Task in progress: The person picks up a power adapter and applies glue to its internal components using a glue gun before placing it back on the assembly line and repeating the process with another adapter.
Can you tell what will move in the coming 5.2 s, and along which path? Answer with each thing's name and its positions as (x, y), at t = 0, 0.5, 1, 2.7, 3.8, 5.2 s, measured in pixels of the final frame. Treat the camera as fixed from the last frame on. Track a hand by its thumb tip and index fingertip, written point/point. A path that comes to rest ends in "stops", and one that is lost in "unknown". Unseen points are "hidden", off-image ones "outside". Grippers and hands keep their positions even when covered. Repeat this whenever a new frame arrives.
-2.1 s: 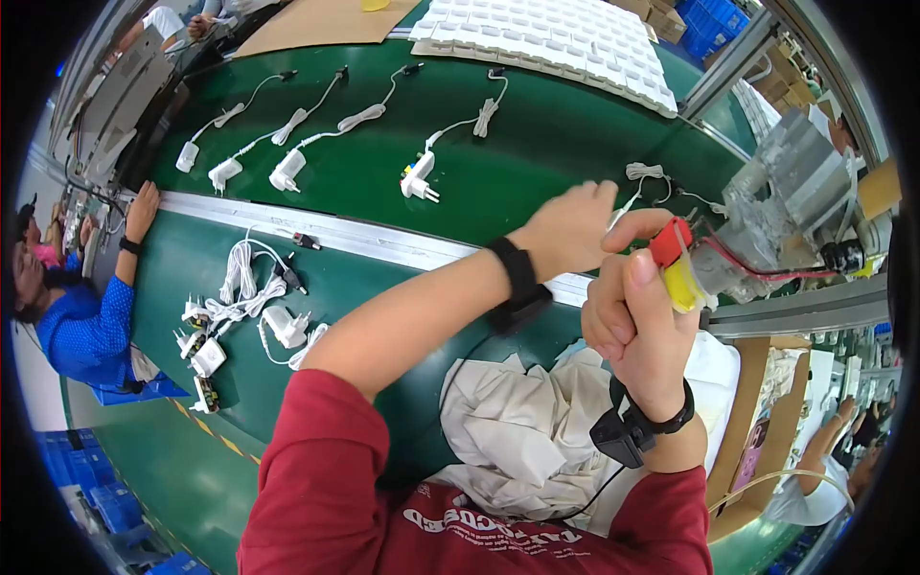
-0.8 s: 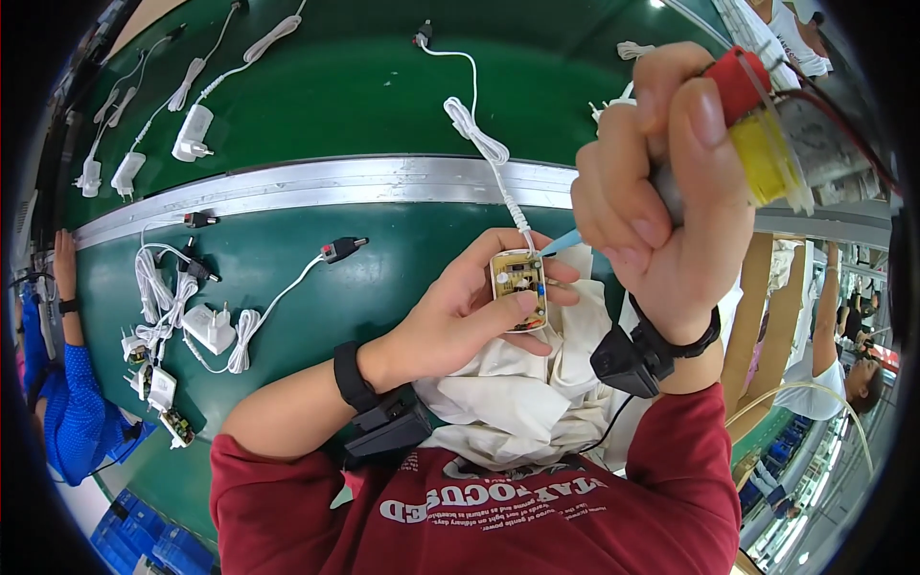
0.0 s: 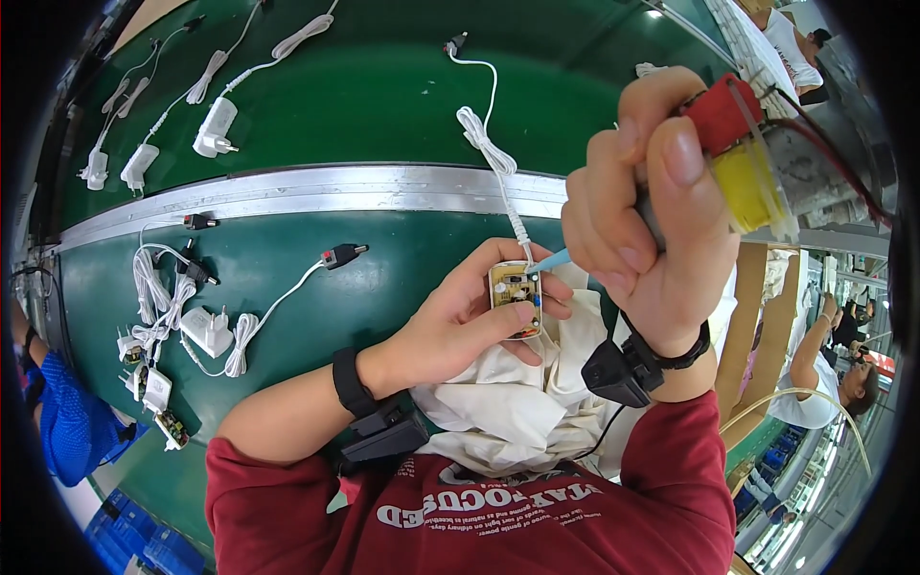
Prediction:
glue gun with blue nozzle and red switch: (745, 187) (753, 208) (766, 178) hidden hidden hidden
white power adapter with cable: (515, 299) (464, 323) (404, 330) hidden hidden (88, 88)
left hand: (533, 309)/(547, 260) (506, 313)/(522, 263) (475, 305)/(496, 257) unknown
right hand: (688, 98)/(632, 128) (667, 115)/(601, 127) (605, 3)/(552, 76) unknown

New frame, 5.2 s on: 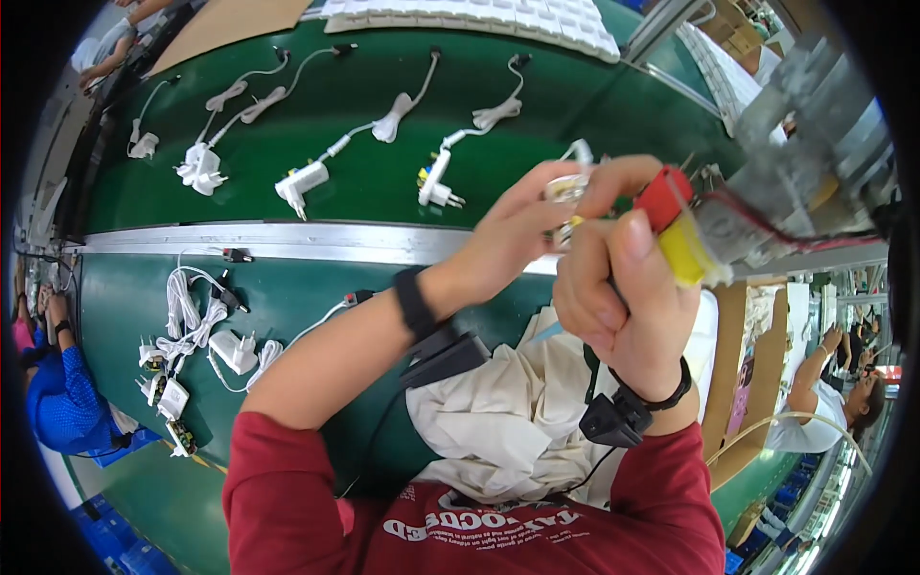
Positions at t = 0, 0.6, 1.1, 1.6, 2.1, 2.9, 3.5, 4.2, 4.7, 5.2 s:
glue gun with blue nozzle and red switch: (687, 250) (692, 232) (674, 215) (567, 222) (422, 246) (401, 252) (559, 223) (561, 188) (496, 222) (442, 249)
white power adapter with cable: (566, 204) hidden hidden (533, 188) (533, 188) (533, 188) hidden hidden hidden hidden
white power adapter with cable: (434, 178) (460, 269) (481, 341) (446, 337) (421, 298) (448, 310) (501, 207) stops
white power adapter with cable: (302, 184) (302, 184) (302, 184) (302, 184) (302, 184) (302, 184) (302, 184) (409, 332) (393, 336) (388, 319)
left hand: (578, 202)/(598, 176) (459, 177)/(436, 143) (501, 345)/(513, 304) (472, 348)/(495, 296) (436, 298)/(463, 255) (441, 286)/(480, 268) (469, 190)/(467, 171) (471, 337)/(484, 309) (468, 360)/(491, 312) (462, 331)/(483, 292)
right hand: (637, 198)/(587, 198) (616, 189)/(598, 190) (610, 147)/(559, 172) (521, 109)/(480, 191) (424, 114)/(388, 211) (406, 143)/(366, 180) (508, 183)/(480, 185) (493, 141)/(463, 172) (487, 142)/(434, 200) (458, 177)/(400, 210)

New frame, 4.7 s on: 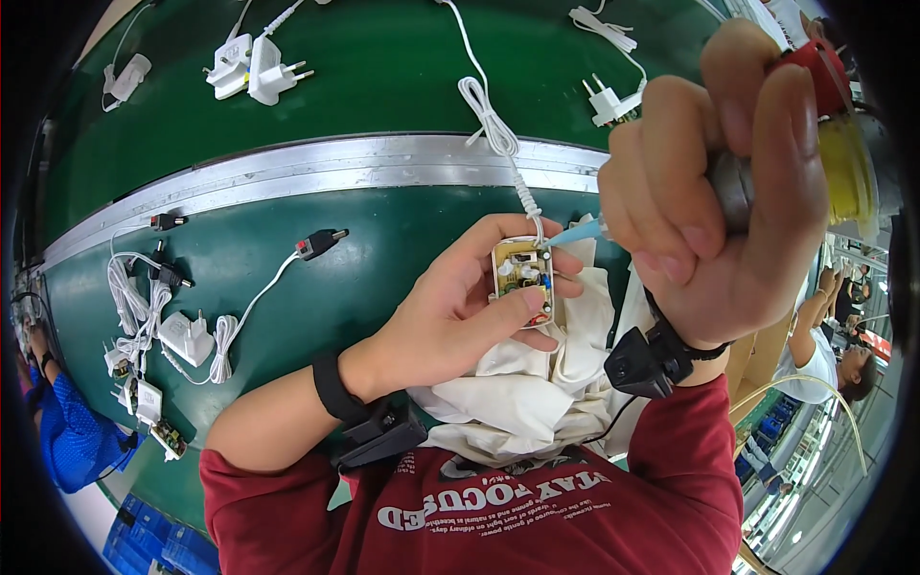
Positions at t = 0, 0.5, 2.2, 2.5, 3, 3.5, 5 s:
glue gun with blue nozzle and red switch: (841, 170) (850, 197) (810, 218) (825, 194) (825, 176) (814, 187) (705, 170)
white power adapter with cable: (522, 282) (508, 252) hidden (532, 268) (525, 254) (543, 256) hidden
left hand: (538, 293)/(553, 229) (522, 253)/(538, 203) unknown
right hand: (804, 58)/(707, 75) (859, 117)/(708, 71) (776, 118)/(698, 150) (787, 98)/(708, 132) (767, 41)/(681, 97) (763, 75)/(658, 88) (642, 126)/(617, 115)

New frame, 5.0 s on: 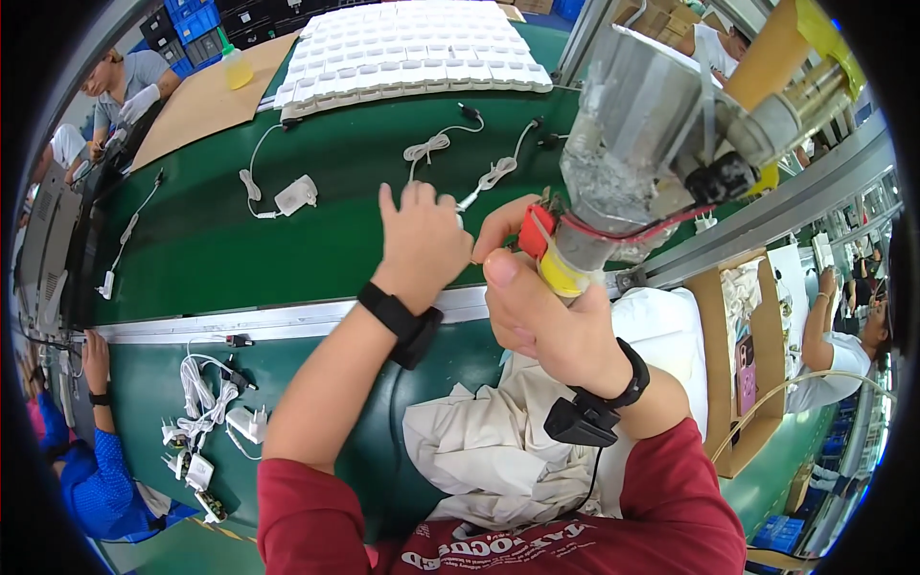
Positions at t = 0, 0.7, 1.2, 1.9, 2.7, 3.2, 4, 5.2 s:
glue gun with blue nozzle and red switch: (568, 266) (565, 215) (521, 233) (524, 249) (504, 269) (553, 240) (579, 243) (525, 251)
white power adapter with cable: hidden (462, 363) (464, 359) (461, 346) (468, 343) (480, 310) (520, 250) (520, 250)
white power adapter with cable: (316, 258) (316, 258) (316, 258) (316, 258) (316, 258) (316, 258) (415, 203) (449, 349)
left hand: (450, 230)/(436, 208) (504, 364)/(500, 342) (501, 376)/(508, 332) (477, 345)/(490, 312) (471, 332)/(497, 311) (495, 291)/(508, 265) (427, 212)/(421, 205) (471, 357)/(483, 325)
right hand: (489, 260)/(491, 252) (502, 173)/(475, 195) (478, 186)/(462, 225) (497, 196)/(476, 241) (484, 204)/(449, 241) (521, 193)/(473, 209) (520, 223)/(505, 224) (505, 202)/(481, 253)

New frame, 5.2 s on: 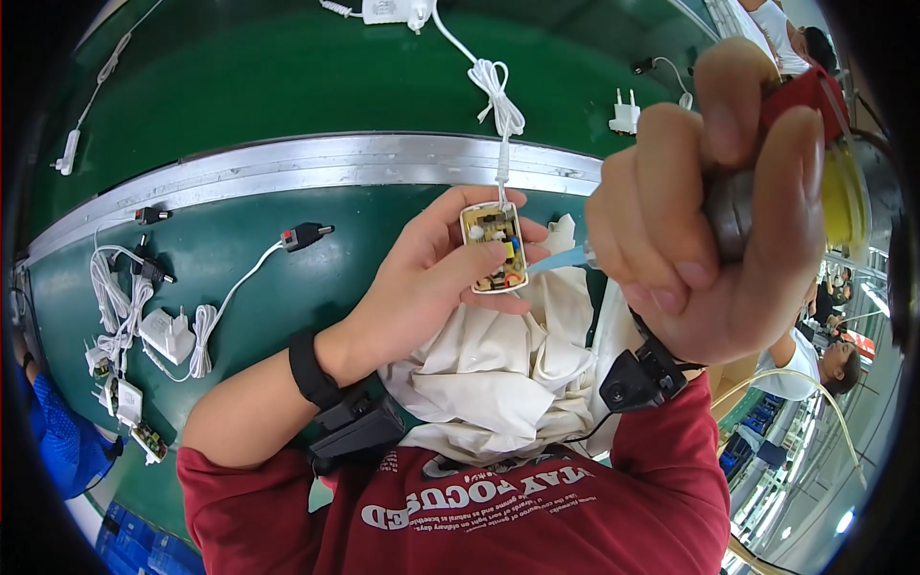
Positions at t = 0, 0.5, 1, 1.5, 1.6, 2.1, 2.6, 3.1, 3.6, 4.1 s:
glue gun with blue nozzle and red switch: (837, 196) (838, 198) (828, 233) (865, 237) (848, 233) (814, 205) (830, 177) (797, 151) (767, 137) (783, 151)
white power adapter with cable: (493, 247) (493, 245) (507, 251) (557, 159) (626, 78) (607, 104) stops
white power adapter with cable: (395, 10) (395, 10) (395, 10) (395, 10) (395, 10) (446, 111) (498, 232) (502, 257) (479, 218) (461, 199)
left hand: (500, 251)/(520, 204) (495, 234)/(520, 195) (496, 229)/(535, 198) (577, 163)/(595, 114) (642, 128)/(658, 70) (557, 37)/(510, 16) (484, 213)/(478, 164) (512, 294)/(528, 230) (494, 254)/(510, 203) (479, 226)/(499, 180)
right hand: (808, 76)/(716, 119) (855, 119)/(720, 101) (852, 118)/(690, 103) (849, 137)/(694, 87) (841, 140)/(690, 85) (796, 101)/(675, 81) (808, 71)/(684, 47) (757, 39)/(660, 83) (796, 50)/(661, 76) (784, 74)/(670, 89)

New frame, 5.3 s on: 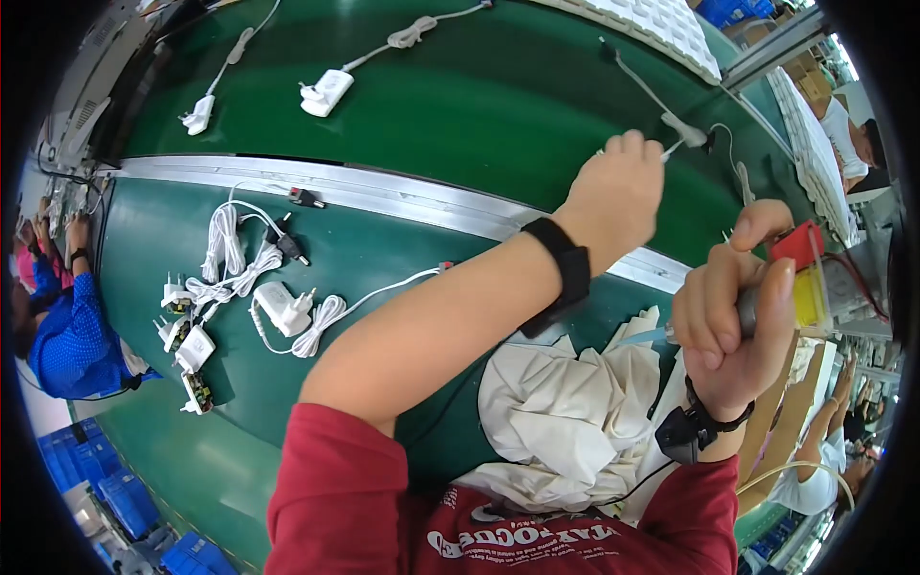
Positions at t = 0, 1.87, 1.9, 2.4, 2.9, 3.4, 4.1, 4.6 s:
glue gun with blue nozzle and red switch: (805, 296) (810, 280) (810, 278) (792, 263) (781, 256) (779, 246) (793, 268) (779, 259)
white power adapter with cable: (326, 92) (595, 333) (597, 329) (590, 297) (605, 292) (604, 288) (641, 173) (643, 204)
left hand: (658, 201)/(665, 167) (592, 350)/(615, 304) (592, 344)/(614, 300) (584, 300)/(604, 266) (586, 280)/(616, 263) (585, 276)/(612, 260) (616, 212)/(623, 150) (201, 352)/(185, 325)
right hand: (801, 260)/(744, 232) (801, 214)/(727, 197) (807, 223)/(732, 205) (798, 214)/(726, 215) (780, 206)/(713, 210) (778, 203)/(705, 190) (772, 213)/(723, 204) (745, 208)/(704, 213)

